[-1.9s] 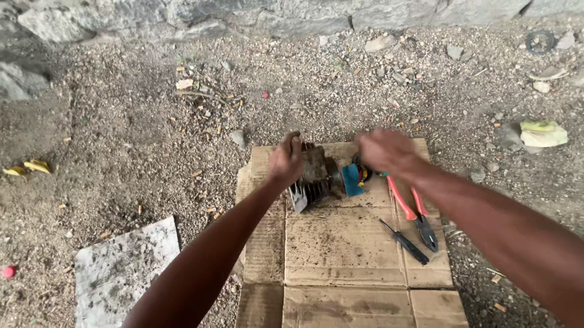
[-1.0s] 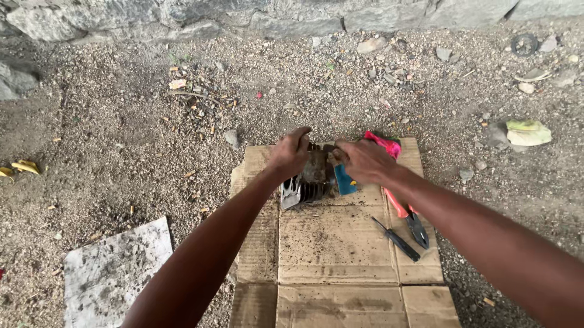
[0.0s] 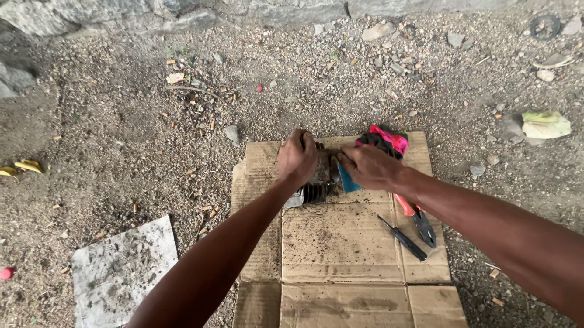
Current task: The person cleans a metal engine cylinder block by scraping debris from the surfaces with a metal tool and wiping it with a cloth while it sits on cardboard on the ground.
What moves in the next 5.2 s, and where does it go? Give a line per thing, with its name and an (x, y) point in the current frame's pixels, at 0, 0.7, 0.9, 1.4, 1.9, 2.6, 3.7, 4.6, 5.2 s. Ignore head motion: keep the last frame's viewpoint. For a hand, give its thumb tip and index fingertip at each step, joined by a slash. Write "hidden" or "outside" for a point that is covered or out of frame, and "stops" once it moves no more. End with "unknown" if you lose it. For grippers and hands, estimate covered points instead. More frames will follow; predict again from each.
right hand: (342, 160)/(344, 164) (340, 149)/(335, 146) (347, 126)/(354, 137) (345, 146)/(341, 151) (341, 153)/(335, 152) (342, 167)/(347, 171) (332, 170)/(346, 179) (337, 182)/(354, 185) (337, 178)/(363, 190)

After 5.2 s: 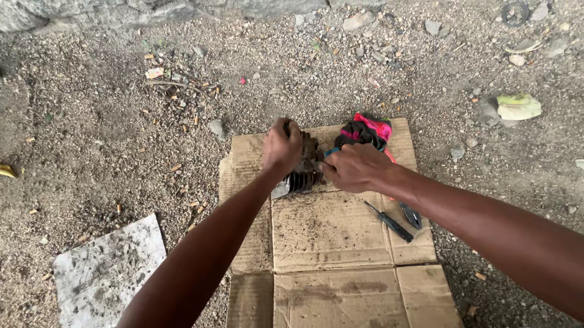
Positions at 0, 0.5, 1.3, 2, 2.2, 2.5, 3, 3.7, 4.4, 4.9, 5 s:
flat metal scraper blade: (320, 163) hidden hidden hidden hidden hidden hidden (318, 167) (318, 168) (314, 167) (335, 142)
right hand: (322, 167)/(349, 177) (318, 171)/(345, 178) (320, 169)/(346, 176) (322, 167)/(347, 175) (321, 170)/(349, 175) (319, 172)/(344, 180) (330, 157)/(339, 158) (320, 170)/(326, 160) (326, 164)/(334, 166) (324, 154)/(340, 159) (323, 152)/(336, 159)

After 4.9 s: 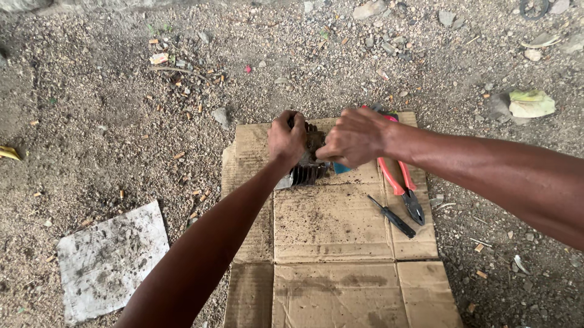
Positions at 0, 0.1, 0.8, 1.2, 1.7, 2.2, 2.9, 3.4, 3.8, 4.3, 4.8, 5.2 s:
flat metal scraper blade: (319, 159) (341, 134) (331, 132) (331, 131) (352, 138) (341, 135) (335, 153) (323, 160) (343, 137) (337, 135) (332, 134) (321, 163)
right hand: (329, 145)/(345, 151) (328, 144)/(342, 151) (338, 137)/(343, 147) (335, 139)/(332, 149) (326, 157)/(330, 148) (337, 139)/(340, 148) (327, 158)/(327, 157) (326, 162)/(326, 158) (325, 158)/(341, 155) (341, 147)/(335, 153) (324, 154)/(335, 157) (323, 164)/(336, 161)

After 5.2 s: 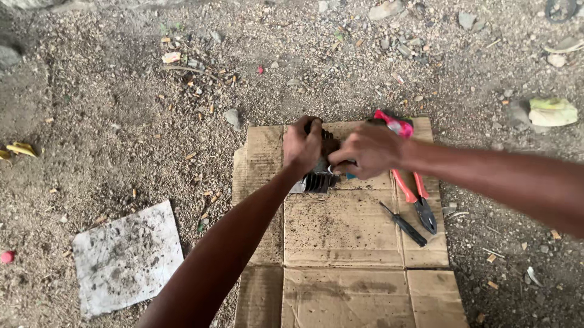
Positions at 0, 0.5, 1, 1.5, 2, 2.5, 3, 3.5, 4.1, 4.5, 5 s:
flat metal scraper blade: (334, 167) (326, 164) hidden hidden hidden (324, 168) (321, 164) (322, 165) (333, 157) (323, 164) (331, 158)
left hand: (316, 123)/(319, 125) (300, 118)/(316, 119) (303, 117)/(316, 122) (301, 116)/(312, 115) (308, 118)/(318, 118) (307, 118)/(315, 117) (307, 119)/(316, 117) (300, 120)/(309, 117) stops
right hand: (337, 168)/(350, 164) (313, 172)/(320, 167) (323, 167)/(325, 165) (318, 169)/(329, 169) (329, 164)/(320, 152) (328, 181)/(320, 170) (325, 176)/(319, 168) (319, 176)/(313, 169) (329, 170)/(315, 164) (322, 176)/(316, 168) (328, 174)/(318, 165)

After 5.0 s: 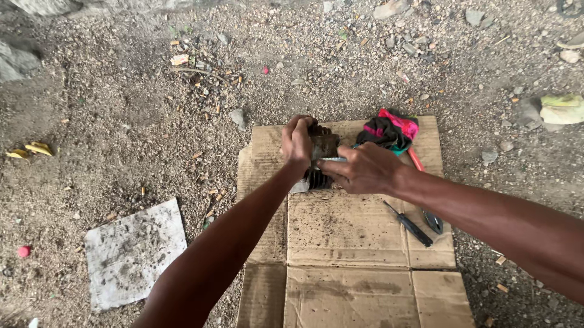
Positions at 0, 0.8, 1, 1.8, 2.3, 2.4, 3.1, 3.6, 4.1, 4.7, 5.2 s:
flat metal scraper blade: (334, 159) (336, 173) (338, 175) (332, 168) (322, 149) (329, 163) (332, 168) (325, 159) (327, 164) (326, 165) (336, 176)
left hand: (304, 123)/(314, 122) (303, 122)/(312, 125) (300, 121)/(311, 122) (284, 126)/(294, 123) (283, 122)/(284, 120) (282, 124)/(294, 123) (283, 125)/(292, 126) (284, 124)/(294, 125) (284, 123)/(294, 122) (283, 123)/(293, 121) (281, 123)/(289, 122)
right hand: (330, 176)/(321, 167) (320, 178)/(319, 165) (326, 182)/(322, 166) (323, 173)/(318, 166) (313, 154)/(310, 147) (319, 168)/(315, 161) (325, 175)/(319, 168) (321, 165)/(320, 161) (329, 165)/(323, 160) (329, 163)/(325, 162) (327, 141)/(326, 146)

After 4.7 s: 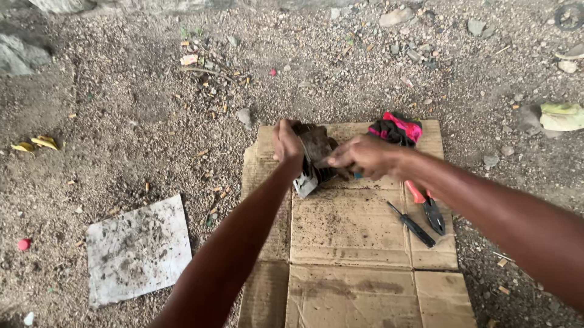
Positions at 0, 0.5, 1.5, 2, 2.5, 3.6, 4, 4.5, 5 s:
flat metal scraper blade: (328, 163) (338, 174) (358, 197) (358, 197) (358, 197) (358, 197) (362, 195) (374, 163) (350, 155)
pink, black and teal cloth: (396, 130) (396, 130) (365, 129) (338, 174) (352, 165) (365, 131) (392, 138) stops
left hand: (286, 123)/(295, 122) (284, 124)/(292, 123) (284, 112)/(295, 130) (282, 110)/(292, 131) (285, 109)/(296, 129) (301, 111)/(300, 127) (308, 112)/(301, 125) (316, 113)/(306, 122) (317, 111)/(303, 117)
right hand: (331, 161)/(327, 161) (330, 141)/(329, 146) (372, 120)/(373, 118) (351, 172)/(342, 171) (360, 154)/(352, 162) (378, 131)/(374, 130) (358, 198)/(359, 182) (368, 164)/(356, 138) (339, 156)/(340, 147)

